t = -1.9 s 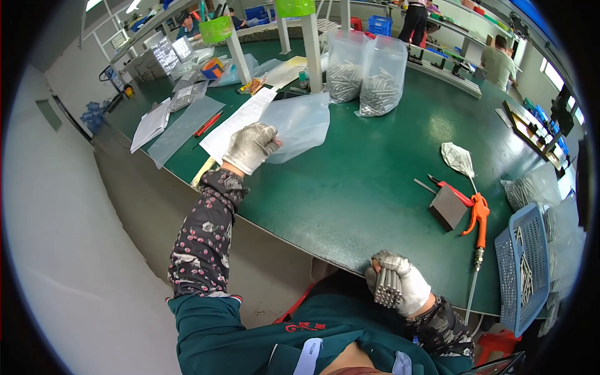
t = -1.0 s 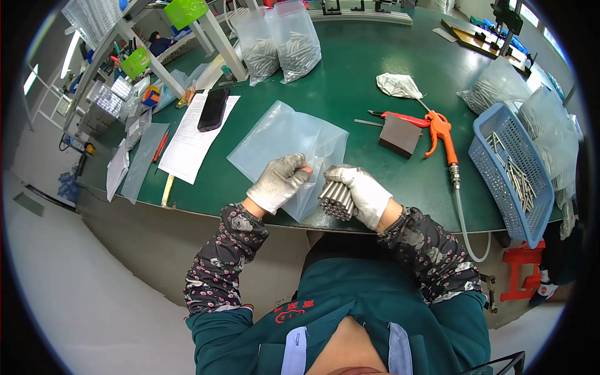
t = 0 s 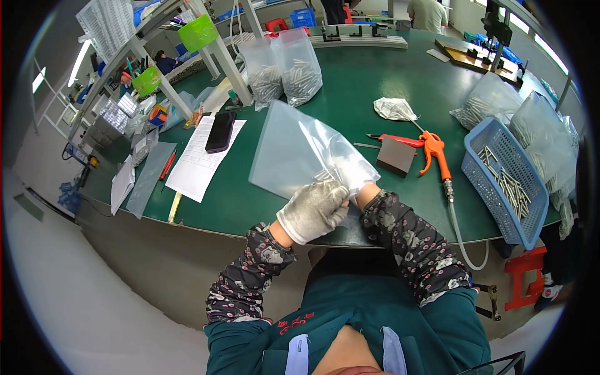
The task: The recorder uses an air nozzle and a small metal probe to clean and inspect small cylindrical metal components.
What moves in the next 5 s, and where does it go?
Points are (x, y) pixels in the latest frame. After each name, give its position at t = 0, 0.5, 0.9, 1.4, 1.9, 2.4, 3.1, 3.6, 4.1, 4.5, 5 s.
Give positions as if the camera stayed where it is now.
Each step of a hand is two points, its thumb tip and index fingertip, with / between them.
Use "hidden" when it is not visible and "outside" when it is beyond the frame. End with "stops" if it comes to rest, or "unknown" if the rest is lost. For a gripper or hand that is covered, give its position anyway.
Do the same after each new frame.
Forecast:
clear plastic bag: (305, 152) (295, 136) (320, 159) (280, 98) (290, 141) (290, 148) stops
bundle of metal pins: (328, 176) (297, 143) (290, 140) (282, 137) (278, 135) stops
left hand: (350, 208)/(348, 201) (269, 129)/(266, 130) (302, 175)/(306, 149) (218, 89)/(224, 85) (246, 151)/(249, 147) (205, 147)/(208, 135) unknown
right hand: (329, 165)/(329, 164) (311, 152)/(301, 144) (351, 139)/(338, 134) (313, 63)/(304, 64) (340, 152)/(322, 134) (355, 213)/(350, 207) stops

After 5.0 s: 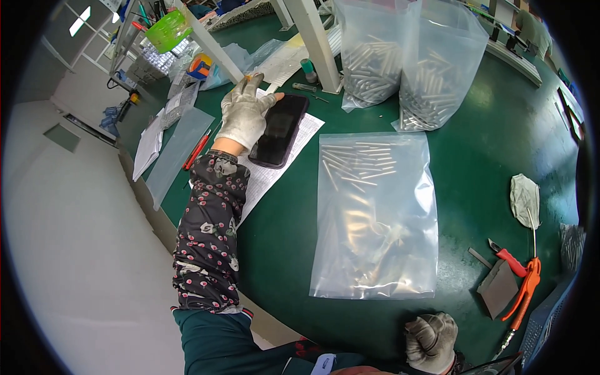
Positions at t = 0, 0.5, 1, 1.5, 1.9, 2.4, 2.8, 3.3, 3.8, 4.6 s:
left hand: (262, 109)/(278, 99) (256, 138)/(274, 126) (248, 140)/(268, 120) (272, 275)/(252, 262) (467, 356)/(486, 360) (461, 301)/(483, 306) (455, 307)/(477, 311) (452, 307)/(475, 313) (451, 305)/(474, 316) (459, 296)/(478, 303)
right hand: (416, 331)/(414, 328) (414, 329)/(412, 324) (410, 325)/(410, 322) outside/(441, 370) unknown

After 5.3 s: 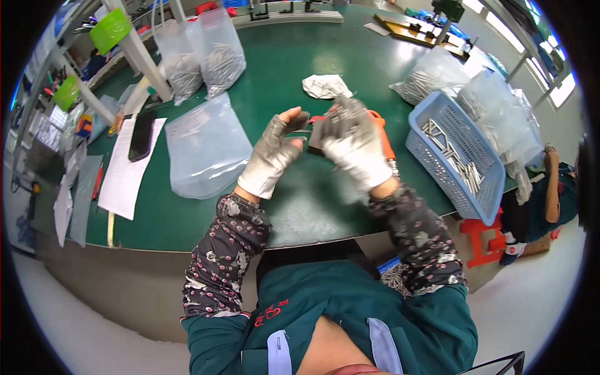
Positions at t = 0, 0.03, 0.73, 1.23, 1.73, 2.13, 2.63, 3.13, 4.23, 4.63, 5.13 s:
bundle of metal pins: (336, 117) (318, 126) (288, 163) (292, 159) (289, 166) (279, 164) (276, 162) (279, 164) stops
single metal pin: hidden hidden hidden hidden hidden (293, 163) hidden hidden (306, 151) (295, 171) hidden
left hand: (302, 144)/(300, 111) (301, 158)/(293, 114) (311, 187)/(288, 134) (311, 189)/(268, 128) (298, 178)/(279, 123) (293, 178)/(274, 127) (300, 175)/(263, 124) (298, 176)/(268, 123) (293, 182)/(275, 129) (294, 182)/(274, 129) (301, 182)/(272, 130)
right hand: (324, 125)/(333, 103) (310, 135)/(317, 111) (279, 171)/(285, 144) (280, 171)/(287, 145) (303, 177)/(291, 143) (306, 161)/(302, 135) (286, 165)/(294, 135) (299, 156)/(301, 130) (316, 141)/(318, 138) (300, 176)/(299, 167) (297, 171)/(295, 157)

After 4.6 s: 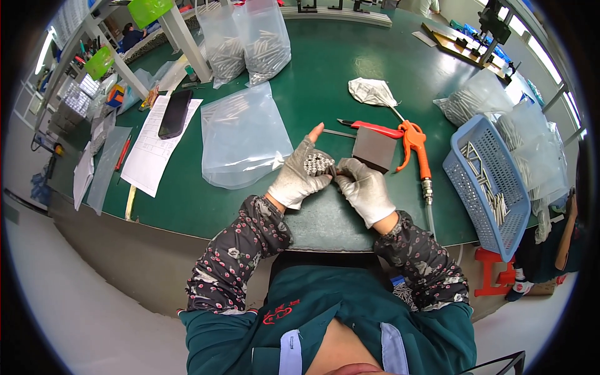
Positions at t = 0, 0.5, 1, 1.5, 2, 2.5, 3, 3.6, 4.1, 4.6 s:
thin flat metal probe: (339, 133) (339, 133) (339, 133) (339, 133) (339, 133) (339, 133) (326, 132) (329, 146) (325, 167) (330, 157)
left hand: (331, 183)/(320, 125) (338, 185)/(317, 126) (327, 196)/(314, 153) (334, 195)/(327, 147) (333, 193)/(326, 140) (326, 188)/(329, 148) (325, 190)/(324, 163) (326, 188)/(323, 168) (325, 186)/(321, 155) (324, 188)/(321, 158)
right hand: (338, 178)/(339, 169) (337, 173)/(337, 158) (318, 187)/(322, 159) (317, 186)/(322, 159) (319, 187)/(323, 161) (357, 136)/(355, 126) (343, 131)/(345, 128) (343, 141)/(341, 137) (335, 156)/(341, 152) (340, 154)/(346, 149)

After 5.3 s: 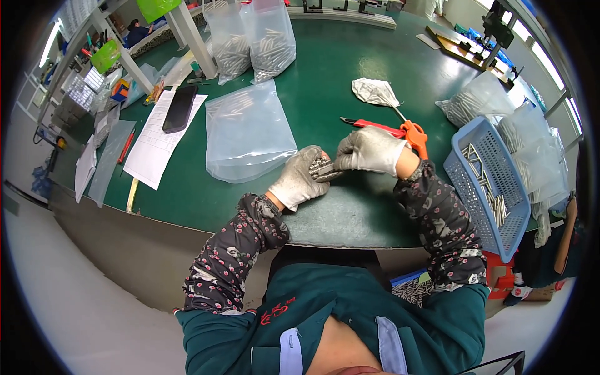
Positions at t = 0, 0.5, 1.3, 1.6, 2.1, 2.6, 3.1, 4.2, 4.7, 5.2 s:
thin flat metal probe: (327, 168) (326, 167) (341, 159) (341, 165) (336, 170) (333, 169) (338, 142) hidden hidden hidden
right hand: (339, 162)/(345, 157) (343, 157)/(346, 154) (351, 161)/(356, 157) (354, 165)/(361, 160) (353, 164)/(358, 160) (347, 163)/(351, 160) (358, 145)/(353, 143) (331, 168)/(333, 164) stops

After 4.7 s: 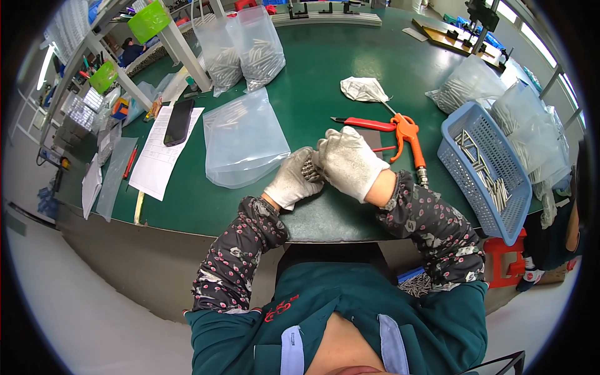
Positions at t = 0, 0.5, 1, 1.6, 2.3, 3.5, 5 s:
thin flat metal probe: hidden hidden (327, 157) hidden hidden (332, 152) (330, 145)
left hand: (326, 185)/(320, 162) (324, 184)/(318, 161) (322, 186)/(318, 163) (315, 182)/(308, 155) (321, 186)/(317, 157) (319, 182)/(316, 160) (322, 185)/(320, 162)
right hand: (326, 165)/(328, 160) (327, 163)/(330, 159) (334, 167)/(331, 157) (318, 170)/(319, 156) (316, 175)/(319, 163) (359, 151)/(362, 145) (341, 140)/(344, 138)

